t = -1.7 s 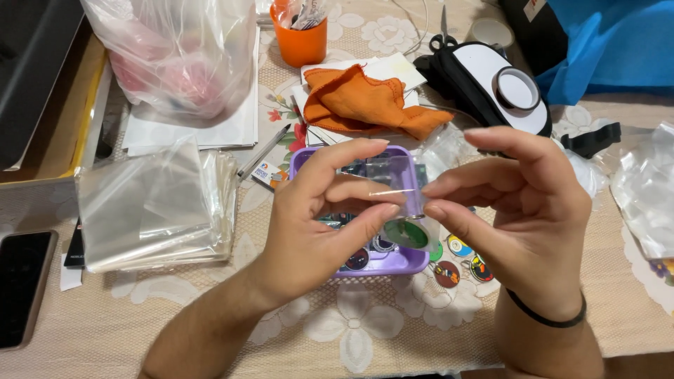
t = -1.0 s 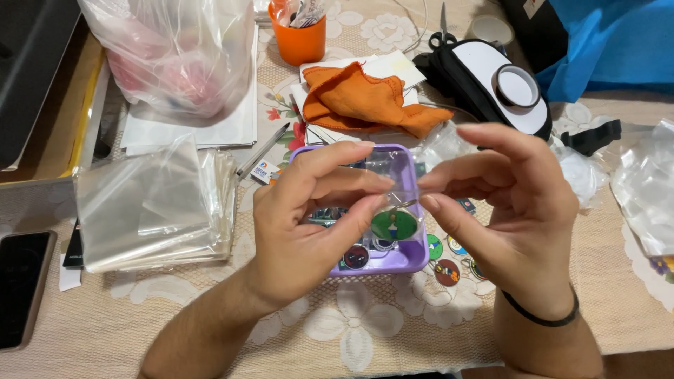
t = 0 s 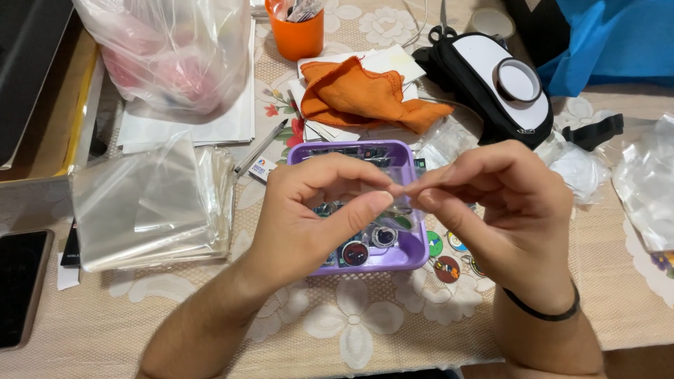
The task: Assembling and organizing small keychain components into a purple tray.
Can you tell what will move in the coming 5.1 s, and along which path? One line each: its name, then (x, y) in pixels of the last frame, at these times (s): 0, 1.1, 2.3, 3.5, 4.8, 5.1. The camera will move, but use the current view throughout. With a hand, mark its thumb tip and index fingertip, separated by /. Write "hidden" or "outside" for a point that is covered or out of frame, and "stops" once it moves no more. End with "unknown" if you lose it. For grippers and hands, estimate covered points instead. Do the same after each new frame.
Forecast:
green round keychain: (394, 220) (369, 229) hidden hidden hidden hidden
small clear plastic bag: (398, 205) (378, 208) (409, 213) stops
dark printed card: (419, 165) (426, 153) (447, 156) (454, 199) (462, 200) (449, 204)
left hand: (387, 197)/(390, 184) (380, 185)/(391, 180) (395, 208)/(402, 200) (396, 202)/(400, 196) (394, 207)/(399, 201) (395, 210)/(400, 203)
right hand: (426, 200)/(452, 182) (431, 144)/(441, 145) (481, 150)/(496, 145) (503, 203)/(520, 187) (502, 204)/(521, 194) (482, 215)/(493, 199)

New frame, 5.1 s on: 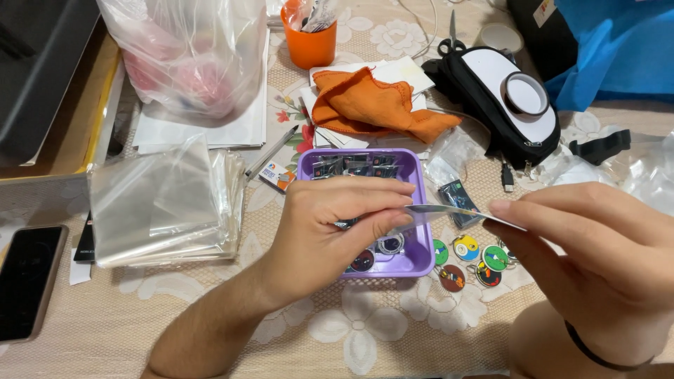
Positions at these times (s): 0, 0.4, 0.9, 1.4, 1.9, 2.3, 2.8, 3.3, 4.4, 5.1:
green round keychain: hidden hidden (399, 225) (399, 220) (398, 218) (397, 214) (396, 216) (405, 210) hidden (404, 240)
small clear plastic bag: (419, 219) (412, 228) (408, 222) (409, 215) (407, 213) (403, 210) (402, 208) (410, 198) (391, 178) (404, 226)
dark printed card: (459, 211) (427, 224) (428, 198) (413, 204) (412, 203) (407, 201) (403, 200) (409, 191) (393, 182) (404, 222)
left hand: (407, 215)/(412, 209) (413, 221)/(420, 212) (403, 233)/(416, 207) (405, 228)/(419, 203) (398, 226)/(414, 211) (399, 221)/(412, 202) (399, 222)/(414, 201) (410, 220)/(418, 186) (382, 174)/(375, 131) (406, 214)/(403, 216)
right hand: (490, 223)/(502, 207) (418, 237)/(431, 211) (457, 188)/(475, 190) (457, 203)/(456, 200) (453, 203)/(457, 203) (426, 206)/(440, 196) (432, 198)/(431, 193) (443, 177)/(472, 138) (411, 188)/(414, 182) (411, 219)/(414, 203)

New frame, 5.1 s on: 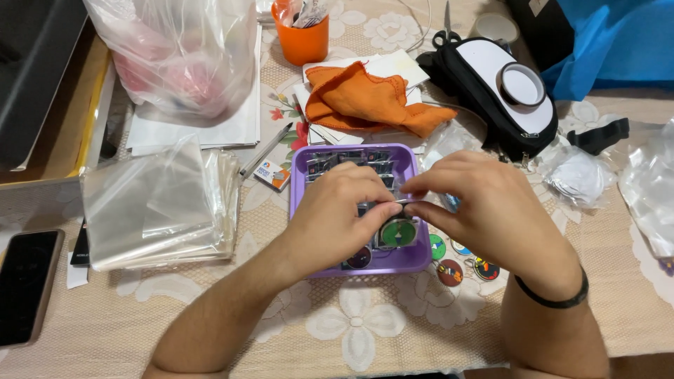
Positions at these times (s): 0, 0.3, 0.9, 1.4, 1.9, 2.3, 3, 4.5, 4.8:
green round keychain: (398, 233) (393, 240) (389, 254) stops
small clear plastic bag: (398, 219) (393, 229) (388, 240) stops
dark printed card: (398, 215) (393, 225) (387, 238) stops
small clear plastic bag: hidden hidden hidden hidden hidden hidden (450, 148) (412, 232) (416, 230)
left hand: (399, 207)/(396, 209) (385, 224)/(386, 223) (367, 217)/(367, 207) (331, 194)/(339, 179) (326, 269)/(326, 255) (317, 270)/(320, 241) (311, 263)/(318, 239) (418, 211)/(411, 155) (433, 208)/(440, 179)
right hand: (404, 212)/(407, 195) (403, 219)/(406, 220) (392, 232)/(390, 227) (400, 218)/(397, 206) (406, 272)/(403, 253) (448, 162)/(463, 143) (467, 134)/(462, 147) (431, 268)/(390, 209) (417, 227)/(420, 212)

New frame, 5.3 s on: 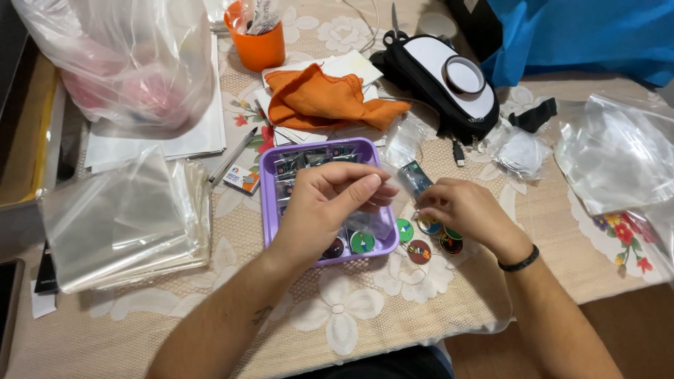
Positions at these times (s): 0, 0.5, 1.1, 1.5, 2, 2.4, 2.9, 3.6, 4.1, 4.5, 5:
small clear plastic bag: (374, 208) (393, 196) (357, 168) (347, 157) (337, 196) (343, 196) (332, 195) (338, 174) (295, 173) (340, 190) (356, 207)
yellow and blue round keychain: (428, 224) (425, 225) (418, 226) hidden hidden hidden hidden (395, 134) (402, 198) (363, 202) (361, 195)
left hand: (380, 178)/(390, 175) (392, 199)/(395, 188) (344, 173)/(353, 153) (376, 203)/(372, 161) (355, 195)/(356, 176) (350, 191)/(338, 187) (331, 171)/(326, 159) (342, 182)/(339, 176) (350, 215)/(346, 197) (360, 207)/(362, 191) (359, 195)/(364, 173)
right hand: (421, 214)/(421, 205) (419, 217)/(426, 213) (378, 226)/(382, 201) (378, 184)/(365, 159) (359, 197)/(377, 211) (369, 185)/(359, 193) (376, 104)/(359, 115) (407, 138)/(420, 122) (432, 200)/(436, 197) (376, 213)/(379, 195) (378, 201)/(379, 188)

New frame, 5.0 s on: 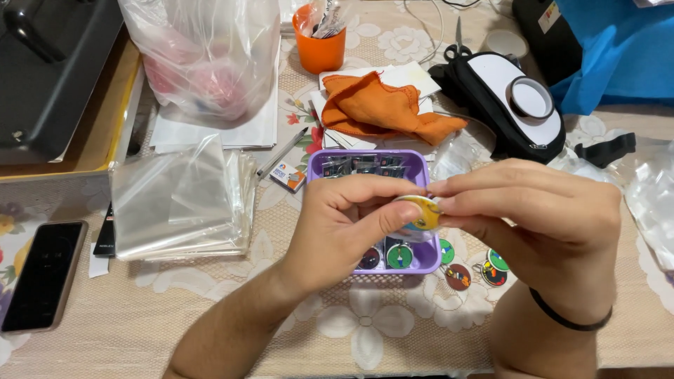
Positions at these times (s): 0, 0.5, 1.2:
small clear plastic bag: (411, 224) (406, 222) (410, 193)
yellow and blue round keychain: (418, 213) (408, 228) (411, 201)
left hand: (416, 212)/(423, 190) (414, 203)/(424, 187) (393, 181)/(411, 160)
right hand: (439, 222)/(442, 209) (428, 209)/(437, 195) (435, 186)/(444, 198)

